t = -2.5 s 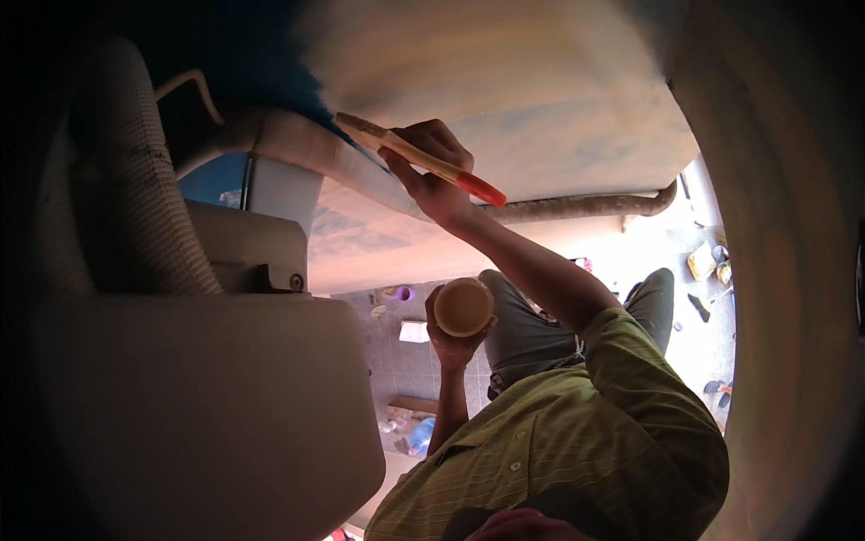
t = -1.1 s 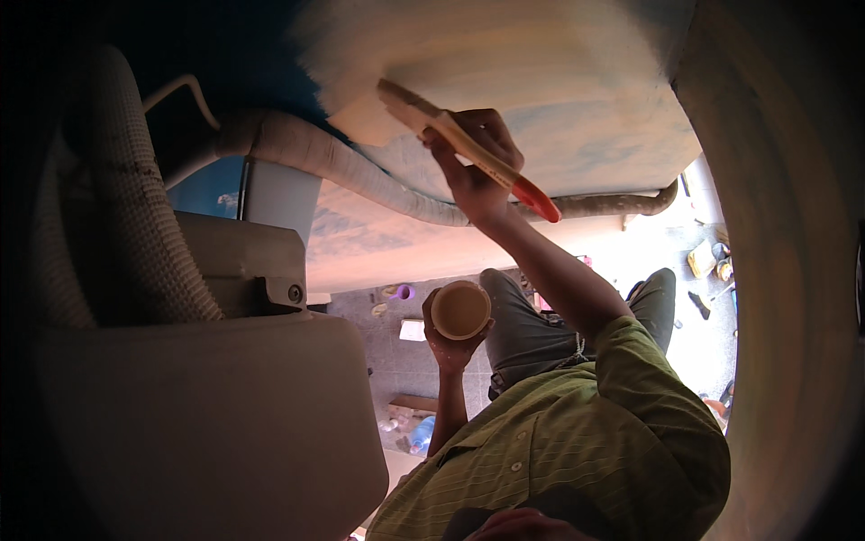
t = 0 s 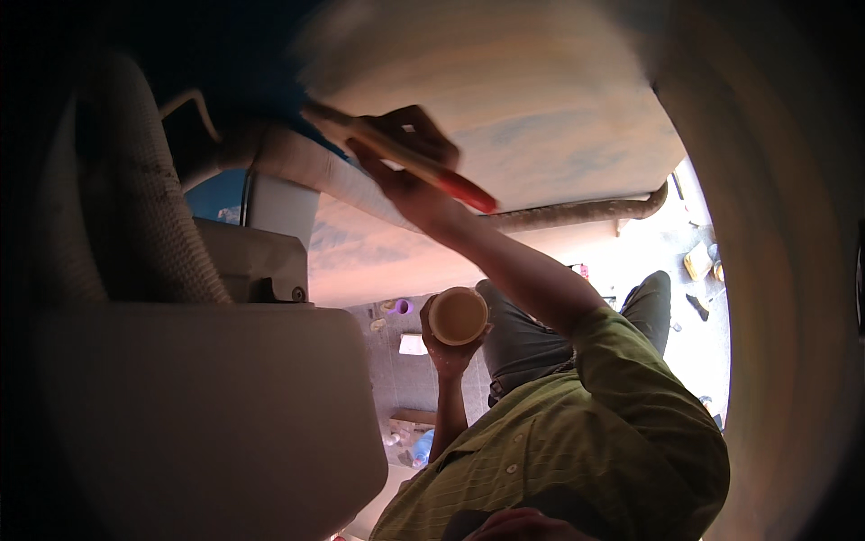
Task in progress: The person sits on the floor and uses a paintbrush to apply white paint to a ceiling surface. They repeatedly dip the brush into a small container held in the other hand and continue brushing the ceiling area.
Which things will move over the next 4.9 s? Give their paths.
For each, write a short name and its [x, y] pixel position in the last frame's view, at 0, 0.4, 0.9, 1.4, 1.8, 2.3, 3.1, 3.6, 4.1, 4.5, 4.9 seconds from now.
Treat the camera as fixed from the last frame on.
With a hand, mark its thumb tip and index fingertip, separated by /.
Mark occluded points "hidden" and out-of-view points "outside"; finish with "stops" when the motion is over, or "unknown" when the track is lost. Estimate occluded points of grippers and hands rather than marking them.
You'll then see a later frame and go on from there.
paintbrush with red-tipped handle: [397, 151] [512, 130] [523, 77] [298, 100] [573, 102] [351, 79] [351, 144] [543, 116] [367, 155] [628, 131] [405, 175]
small round paint container: [458, 315] [463, 309] [456, 295] [459, 288] [460, 290] [456, 292] [449, 304] [458, 297] [447, 310] [459, 304] [450, 316]
left hand: [491, 326]/[442, 297] [491, 314]/[443, 283] [491, 306]/[441, 274] [493, 303]/[445, 267] [493, 302]/[445, 268] [486, 305]/[441, 274] [482, 315]/[433, 284] [489, 310]/[441, 276] [479, 319]/[430, 289] [493, 318]/[444, 282] [484, 327]/[432, 296]
right hand: [354, 146]/[359, 125] [442, 96]/[461, 75] [474, 61]/[486, 44] [290, 73]/[280, 54] [521, 63]/[545, 53] [330, 64]/[322, 44] [347, 127]/[343, 101] [513, 86]/[523, 85] [353, 142]/[345, 122] [596, 103]/[605, 111] [384, 166]/[384, 144]

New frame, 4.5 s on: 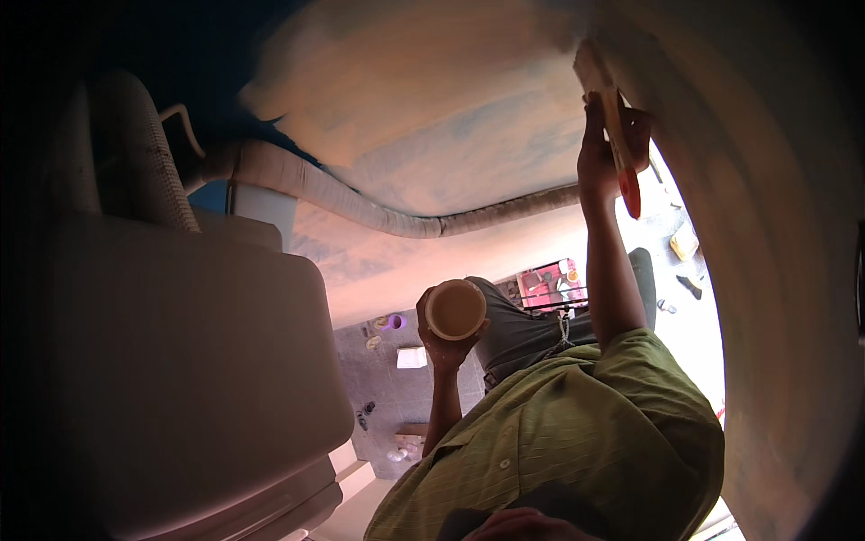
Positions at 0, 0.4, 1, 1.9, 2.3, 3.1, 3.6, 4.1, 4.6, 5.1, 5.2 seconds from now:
paintbrush with red-tipped handle: [612, 124] [395, 181] [416, 185] [419, 176] [566, 149] [396, 205] [561, 160] [422, 184] [431, 165] [455, 184] [401, 189]
small round paint container: [456, 308] [447, 321] [438, 327] [438, 334] [452, 325] [445, 338] [442, 332] [446, 334] [438, 337] stops
left hand: [489, 320]/[439, 287] [481, 330]/[428, 301] [473, 334]/[421, 307] [471, 340]/[418, 315] [484, 334]/[434, 306] [477, 346]/[424, 319] [474, 341]/[423, 315] [477, 340]/[427, 316] [470, 345]/[417, 323] stops
right hand: [579, 99]/[588, 106] [374, 174]/[373, 152] [403, 176]/[403, 152] [412, 168]/[416, 146] [553, 135]/[557, 127] [376, 201]/[376, 179] [539, 151]/[543, 146] [400, 177]/[405, 154] [412, 159]/[416, 140] [435, 170]/[442, 151] [379, 179]/[385, 155]

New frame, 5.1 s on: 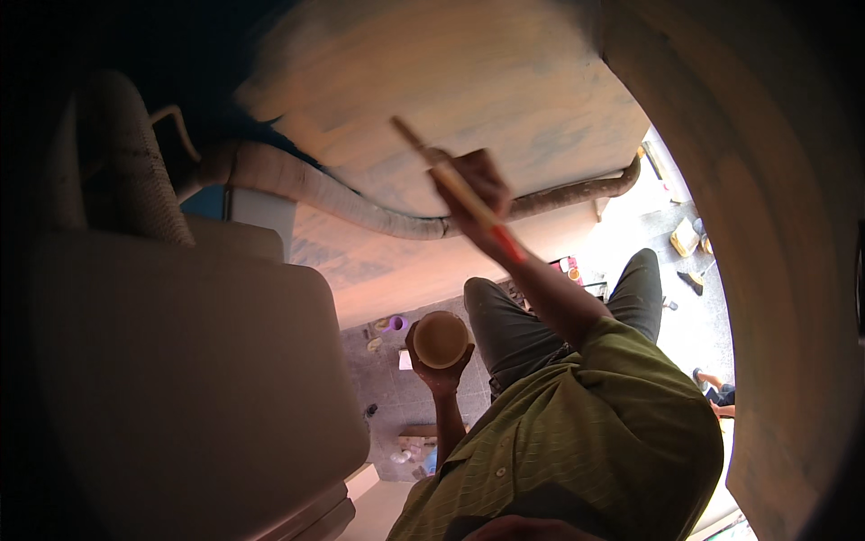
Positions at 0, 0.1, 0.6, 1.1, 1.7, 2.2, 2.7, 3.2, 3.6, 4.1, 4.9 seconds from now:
paintbrush with red-tipped handle: [457, 187] [402, 193] [364, 194] [586, 146] [347, 179] [608, 119] [301, 185] [581, 119] [298, 178] [594, 98] [511, 43]
left hand: [473, 345]/[419, 324] [473, 348]/[418, 327] [466, 357]/[411, 338] [464, 353]/[410, 333] [468, 355]/[413, 337] [472, 348]/[418, 326] [471, 350]/[418, 329] [477, 342]/[424, 317] stops
right hand: [437, 172]/[444, 153] [380, 183]/[385, 158] [344, 191]/[342, 166] [560, 127]/[565, 120] [325, 174]/[322, 151] [580, 96]/[591, 95] [286, 171]/[284, 149] [551, 93]/[565, 90] [280, 167]/[277, 148] [561, 66]/[584, 69] [479, 19]/outside

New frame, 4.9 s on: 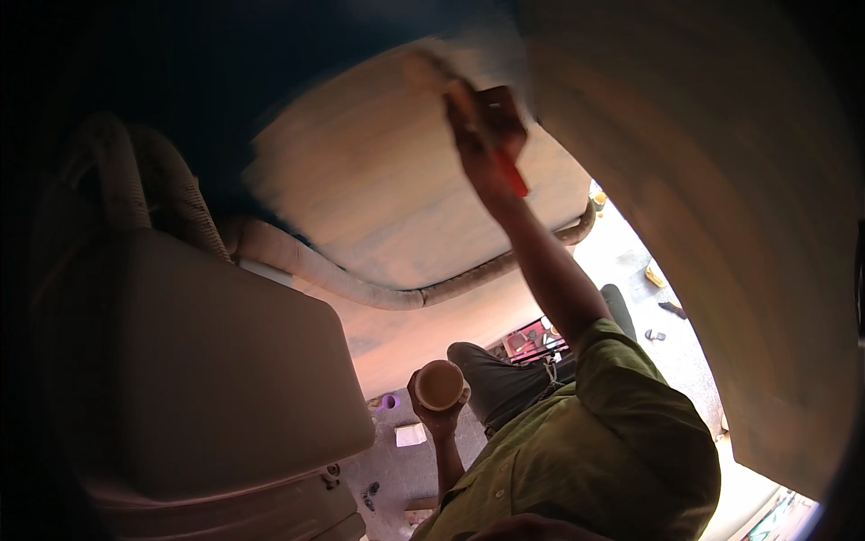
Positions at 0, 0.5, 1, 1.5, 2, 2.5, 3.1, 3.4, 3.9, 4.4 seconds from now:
paintbrush with red-tipped handle: [473, 119] [442, 164] [465, 206] [532, 294] [531, 303] [450, 218] [301, 189] [363, 129] [505, 83] [489, 69]
small round paint container: [439, 384] [443, 377] [443, 380] [463, 373] [465, 370] [461, 372] [449, 381] stops
left hand: [469, 387]/[424, 369] [473, 383]/[429, 361] [474, 385]/[430, 364] [491, 380]/[448, 356] [489, 378]/[450, 356] [486, 379]/[447, 357] [477, 386]/[435, 367] stops
right hand: [447, 102]/[455, 83] [412, 143]/[433, 114] [436, 193]/[433, 167] [515, 285]/[527, 280] [517, 309]/[525, 307] [431, 212]/[429, 193] [281, 188]/[264, 164] [339, 131]/[336, 109] [489, 56]/[499, 37] [467, 54]/[475, 41]

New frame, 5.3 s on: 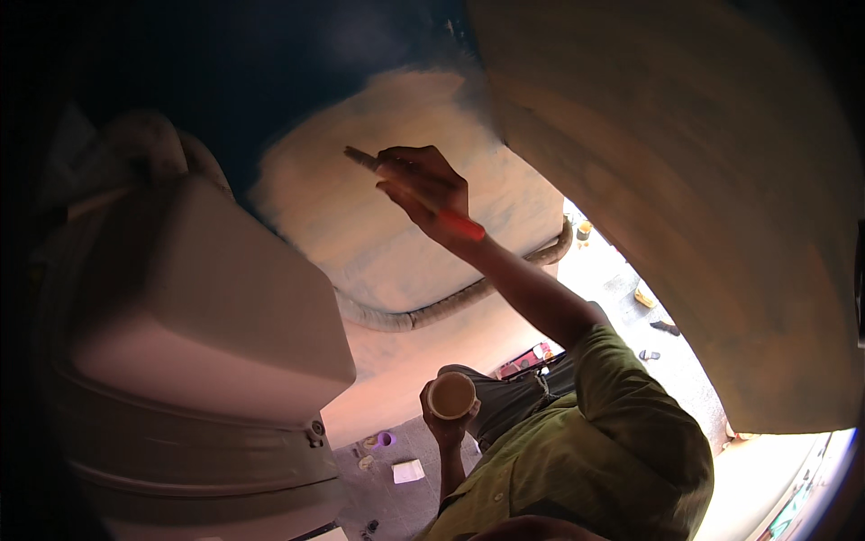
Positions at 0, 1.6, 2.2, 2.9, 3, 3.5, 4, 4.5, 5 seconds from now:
paintbrush with red-tipped handle: [412, 191] [411, 136] [528, 318] [539, 336] [537, 334] [542, 332] [532, 332] [503, 332] [502, 338]
small round paint container: [451, 396] [460, 396] [515, 379] [548, 364] [545, 363] [550, 360] [559, 365] [562, 373] [570, 367]
left hand: [480, 404]/[439, 383] [488, 404]/[446, 380] [535, 390]/[511, 351] [565, 381]/[541, 336] [564, 381]/[534, 336] [568, 375]/[541, 333] [544, 377]/[523, 336] [496, 327]/[480, 321] [494, 335]/[494, 334]
right hand: [380, 186]/[382, 162] [386, 120]/[390, 103] [525, 320]/[516, 313] [539, 340]/[531, 334] [541, 341]/[529, 325] [548, 385]/[543, 346] [553, 388]/[552, 347] [558, 396]/[553, 356] [561, 391]/[562, 351]

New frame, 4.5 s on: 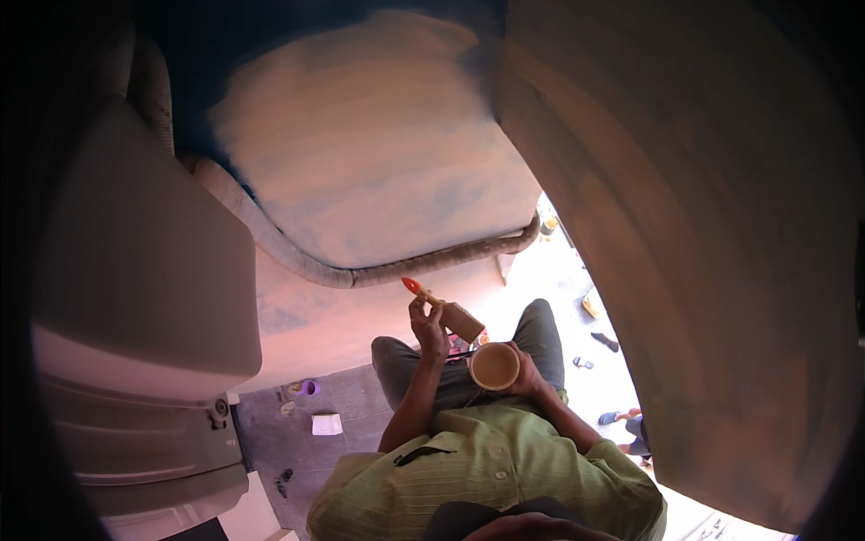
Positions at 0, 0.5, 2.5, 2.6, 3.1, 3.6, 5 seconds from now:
paintbrush with red-tipped handle: [443, 310] [442, 313] [271, 137] [254, 134] [418, 95] [490, 58] [424, 101]
left hand: [438, 303]/[423, 293] [435, 309]/[435, 308] [297, 117]/[261, 106] [280, 109]/[249, 94] [426, 77]/[408, 43] [496, 52]/[481, 22] [432, 65]/[412, 38]

